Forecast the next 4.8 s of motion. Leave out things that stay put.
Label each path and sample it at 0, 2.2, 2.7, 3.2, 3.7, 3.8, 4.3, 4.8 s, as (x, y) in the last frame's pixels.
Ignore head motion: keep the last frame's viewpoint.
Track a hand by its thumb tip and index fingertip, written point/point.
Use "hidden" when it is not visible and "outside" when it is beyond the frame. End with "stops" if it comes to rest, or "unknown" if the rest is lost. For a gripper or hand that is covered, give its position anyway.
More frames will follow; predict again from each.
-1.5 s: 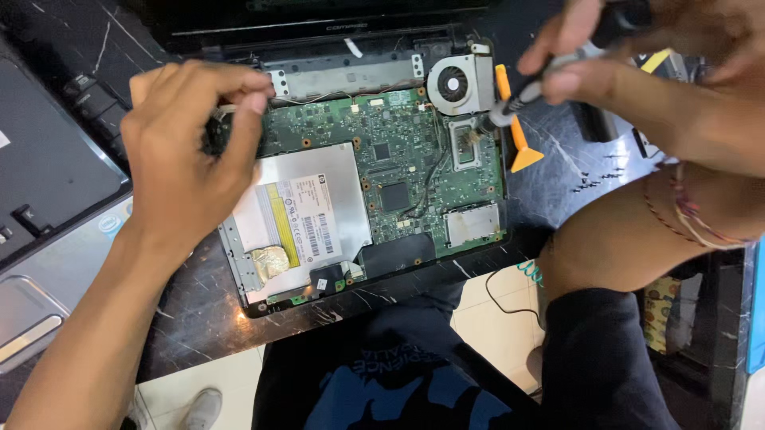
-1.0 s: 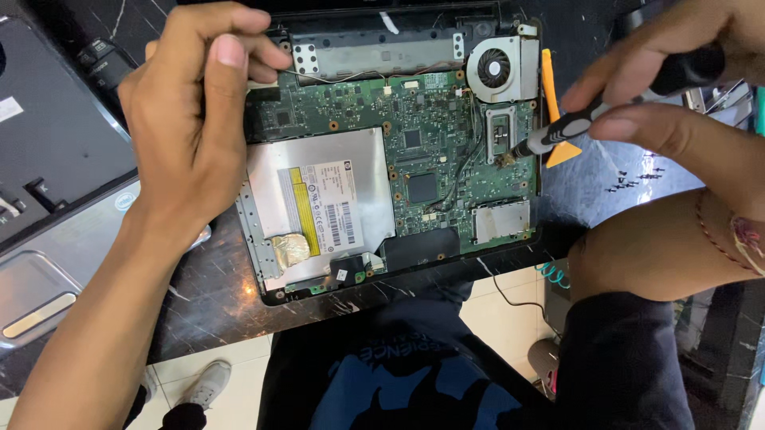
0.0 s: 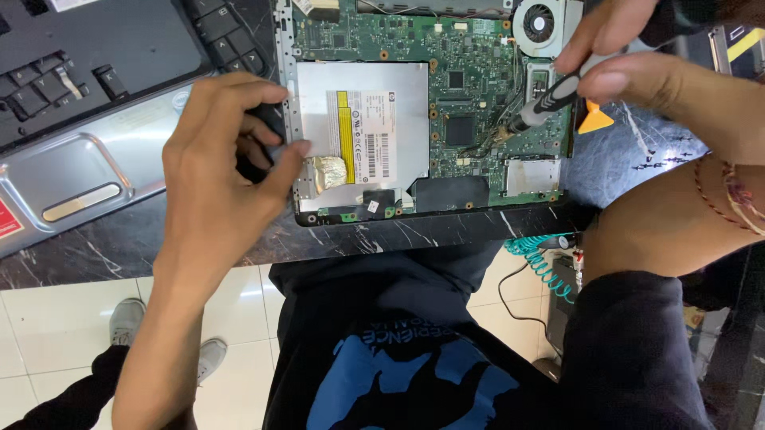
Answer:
small brush with black and grey handle: (574, 84) hidden hidden hidden (367, 142) (367, 146) (365, 138) (363, 135)
left hand: (299, 145)/(283, 101) (297, 63)/(252, 59) (304, 64)/(285, 70) (296, 62)/(289, 64) (308, 60)/(297, 73) (306, 57)/(295, 78) (291, 53)/(298, 61) (290, 106)/(288, 65)

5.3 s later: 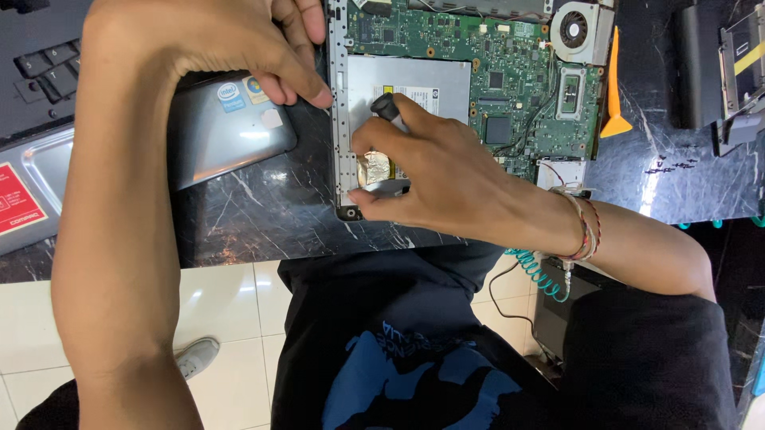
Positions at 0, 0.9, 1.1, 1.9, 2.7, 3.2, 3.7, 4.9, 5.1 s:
small brush with black and grey handle: (392, 115) (394, 122) (392, 124) (407, 139) (401, 169) (404, 161) (405, 129) (403, 121) (403, 116)
silver and black laptop palmrest cover: (65, 119) (65, 119) (65, 119) (65, 119) (65, 119) (65, 119) (65, 119) (77, 128) (80, 121)
left hand: (321, 102)/(313, 54) (342, 18)/(328, 34) (335, 20)/(325, 37) (329, 15)/(323, 20) outside/(322, 19) (334, 20)/(321, 33) (325, 37)/(325, 29) (327, 173)/(286, 186) (324, 160)/(299, 178)
right hand: (354, 201)/(363, 153) (355, 197)/(366, 151) (356, 197)/(365, 154) (362, 213)/(371, 164) (367, 230)/(369, 188) (360, 228)/(367, 178) (359, 194)/(360, 151) (358, 198)/(365, 151) (358, 200)/(362, 152)

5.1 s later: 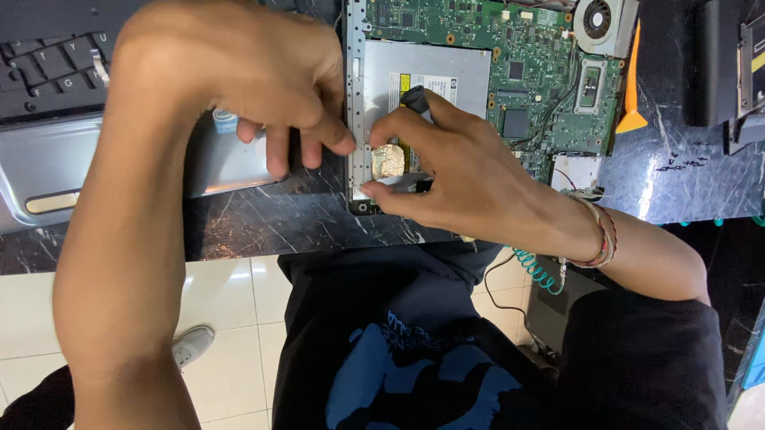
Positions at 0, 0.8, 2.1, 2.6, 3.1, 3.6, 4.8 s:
small brush with black and grey handle: (420, 107) (423, 108) (445, 154) (455, 158) (453, 155) (442, 141) (444, 141)
left hand: (339, 153)/(312, 171) (314, 84)/(329, 111) (336, 195)/(313, 227) (329, 194)/(309, 228) (335, 192)/(310, 224) (347, 191)/(312, 221) (362, 215)/(347, 109)
right hand: (370, 195)/(375, 144) (371, 193)/(379, 147) (379, 191)/(388, 157) (392, 166)/(397, 156) (399, 157)/(404, 158) (372, 205)/(382, 142) (370, 194)/(382, 143)

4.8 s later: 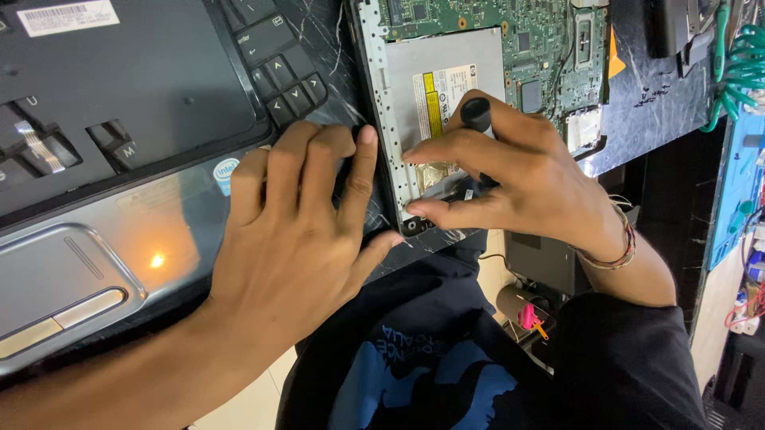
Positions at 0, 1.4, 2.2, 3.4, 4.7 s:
small brush with black and grey handle: (483, 141) (482, 159) (481, 159) (480, 160) (469, 144)
left hand: (400, 235)/(366, 130) (397, 234)/(368, 125) (403, 236)/(367, 127) (403, 233)/(370, 124) (374, 210)/(392, 227)

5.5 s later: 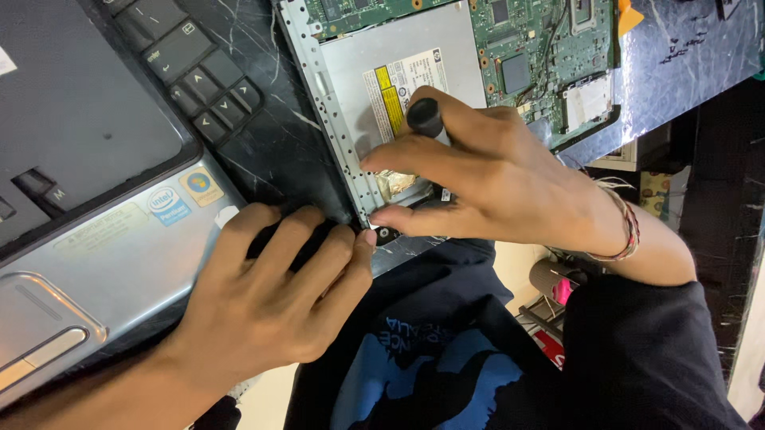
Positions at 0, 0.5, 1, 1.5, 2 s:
small brush with black and grey handle: (435, 135) (439, 147) (553, 99) (558, 63) (533, 43)
left hand: (369, 234)/(350, 251) (364, 236)/(357, 246) (378, 242)/(375, 184) (307, 112)/(308, 53) (298, 23)/outside
right hand: (380, 224)/(371, 160) (391, 210)/(379, 157) (476, 109)/(454, 75) (540, 24)/(526, 29) (525, 38)/outside

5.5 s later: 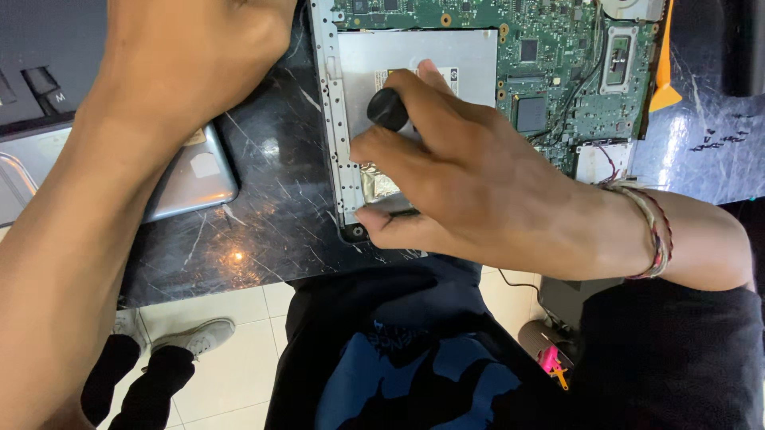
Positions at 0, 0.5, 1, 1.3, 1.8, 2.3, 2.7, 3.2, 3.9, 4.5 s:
right hand: (360, 211)/(371, 155) (361, 208)/(374, 155) (365, 204)/(373, 153) (360, 204)/(370, 152) (365, 200)/(372, 152) (367, 198)/(373, 150) (354, 206)/(371, 151) (358, 204)/(374, 153) (360, 195)/(368, 151) (363, 194)/(368, 151)

